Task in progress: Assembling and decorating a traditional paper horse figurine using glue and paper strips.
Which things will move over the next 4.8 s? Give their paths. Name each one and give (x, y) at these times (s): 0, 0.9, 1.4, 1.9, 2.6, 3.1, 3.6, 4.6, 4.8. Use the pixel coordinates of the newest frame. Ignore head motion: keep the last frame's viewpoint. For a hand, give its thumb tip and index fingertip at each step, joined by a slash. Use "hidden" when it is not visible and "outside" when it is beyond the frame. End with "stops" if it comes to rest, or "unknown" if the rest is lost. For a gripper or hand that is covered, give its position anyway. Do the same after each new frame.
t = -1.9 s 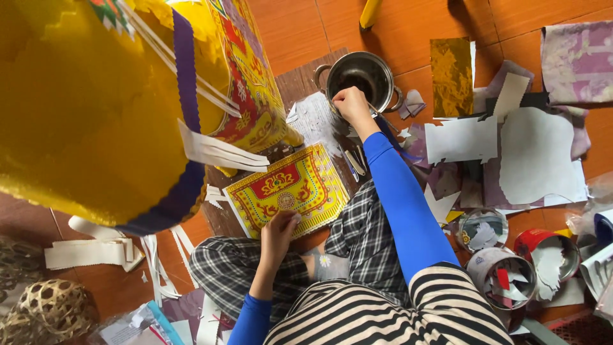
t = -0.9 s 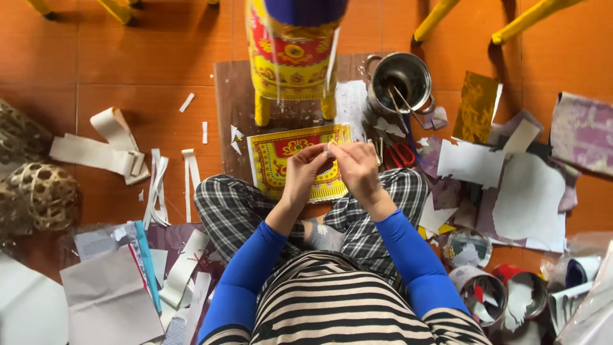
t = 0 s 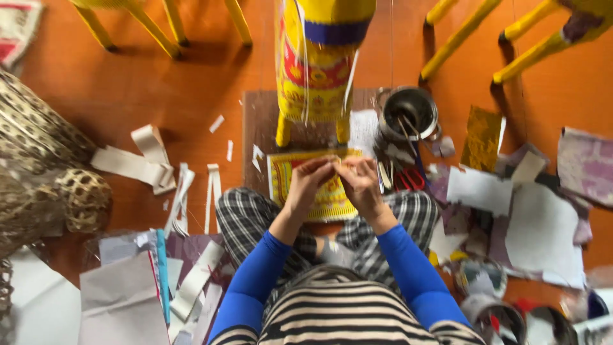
left hand: (328, 166)/(333, 158) (278, 13)/outside (284, 28)/outside (277, 22)/outside (246, 50)/(238, 27) (269, 132)/(270, 121) (282, 158)/(284, 149) (291, 165)/(294, 158) (291, 164)/(294, 158)
right hand: (340, 172)/(334, 164) outside outside outside (449, 159)/(448, 153) (489, 285)/(489, 285) (466, 295)/(465, 289) (465, 295)/(468, 299) (471, 295)/(473, 299)

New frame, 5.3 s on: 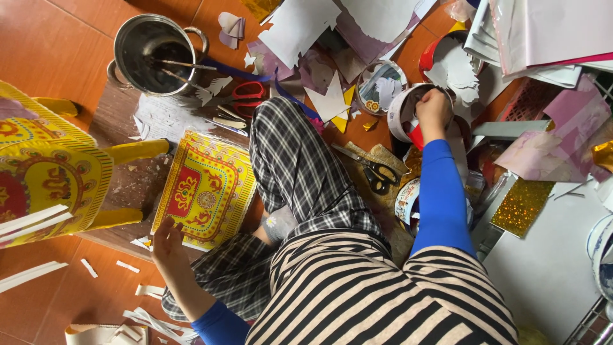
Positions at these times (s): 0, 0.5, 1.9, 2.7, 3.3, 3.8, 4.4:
paper eye cutout: hidden hidden (27, 270) outside outside outside outside
paper eye cutout: hidden hidden (41, 224) outside outside outside outside
left hand: (173, 229)/(170, 218) (250, 174)/(239, 154) (29, 274)/(28, 269) outside outside outside outside
right hand: (419, 101)/(426, 99) (282, 140)/(278, 134) (41, 214)/(29, 215) outside outside outside outside

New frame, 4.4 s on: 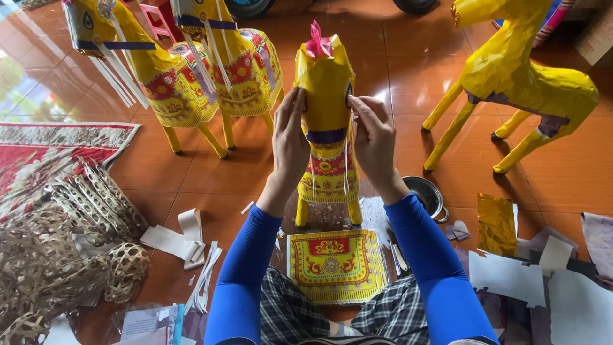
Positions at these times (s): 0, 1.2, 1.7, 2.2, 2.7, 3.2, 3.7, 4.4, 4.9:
white feathered paper cutout: hidden (420, 248) (422, 250) (378, 254) (374, 259) (369, 261) (370, 265) (352, 228) (340, 172)
left hand: (296, 120)/(301, 90) (298, 289)/(298, 287) (306, 293)/(305, 291) (374, 272)/(383, 258) (368, 274)/(376, 266) (370, 280)/(376, 273) (364, 274)/(365, 270) (354, 244)/(350, 227) (347, 187)/(335, 162)
right hand: (359, 112)/(351, 96) (439, 257)/(440, 255) (427, 259)/(431, 259) (389, 276)/(391, 272) (382, 278)/(387, 275) (382, 276)/(380, 269) (414, 271)/(416, 266) (440, 261)/(440, 258) (359, 179)/(358, 177)

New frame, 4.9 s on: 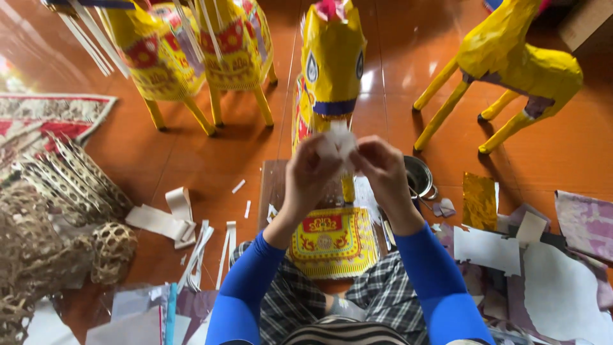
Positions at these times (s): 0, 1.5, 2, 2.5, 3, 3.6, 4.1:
white feathered paper cutout: (336, 147) (332, 60) stops
left hand: (340, 162)/(328, 136) (320, 71)/(279, 35) (310, 91)/(282, 56) (298, 102)/(305, 76) (299, 117)/(307, 90) (298, 122)/(307, 95) (281, 184)/(283, 174)
right hand: (353, 155)/(352, 152) (343, 63)/(379, 28) (361, 82)/(375, 53) (359, 85)/(354, 72) (309, 87)/(307, 47) (356, 111)/(353, 93) (408, 205)/(408, 206)

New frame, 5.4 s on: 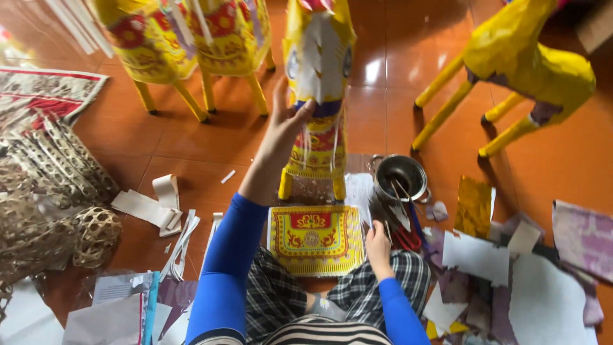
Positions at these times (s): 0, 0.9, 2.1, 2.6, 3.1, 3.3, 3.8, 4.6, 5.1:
yellow paper horse with pink mane: (316, 110) (324, 129) (331, 133) (320, 139) (324, 136) (324, 138) (333, 127) (326, 156) (321, 188)
blue and white pen: (370, 219) (426, 110) (385, 80) (297, 90) (312, 61) (301, 77) (348, 188) (368, 237) (371, 239)
left hand: (312, 105)/(292, 70) (321, 184)/(295, 131) (327, 185)/(300, 134) (333, 187)/(306, 138) (333, 188)/(307, 139) (334, 186)/(306, 137) (328, 177)/(300, 126) (282, 146)/(266, 120) (265, 248)/(267, 244)
right hand: (370, 229)/(372, 223) (443, 96)/(443, 97) (369, 85)/(375, 89) (289, 96)/(308, 93) (292, 90)/(314, 82) (299, 93)/(318, 89) (459, 78)/(461, 65) (367, 254)/(368, 245) (402, 256)/(403, 256)

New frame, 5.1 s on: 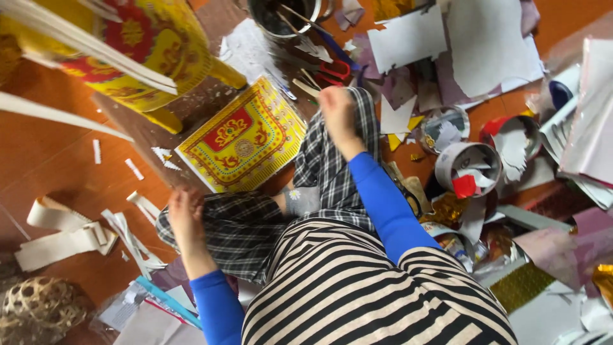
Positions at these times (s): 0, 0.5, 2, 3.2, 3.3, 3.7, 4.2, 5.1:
yellow paper triangle with white back: (396, 115) (392, 116) (257, 176) (266, 196) (266, 196) (270, 196) (268, 191) (271, 184)
left hand: (181, 192)/(182, 183) (209, 189)/(210, 182) (247, 182)/(244, 176) (264, 181)/(264, 179) (265, 181)/(265, 179) (267, 179)/(266, 178) (264, 174)/(264, 168) (263, 174)/(265, 173)
right hand: (323, 95)/(324, 94) (388, 125)/(397, 121) (283, 156)/(280, 152) (273, 168)/(268, 164) (273, 165)/(269, 163) (273, 160)/(270, 160) (265, 161)/(263, 162) (264, 157)/(266, 158)

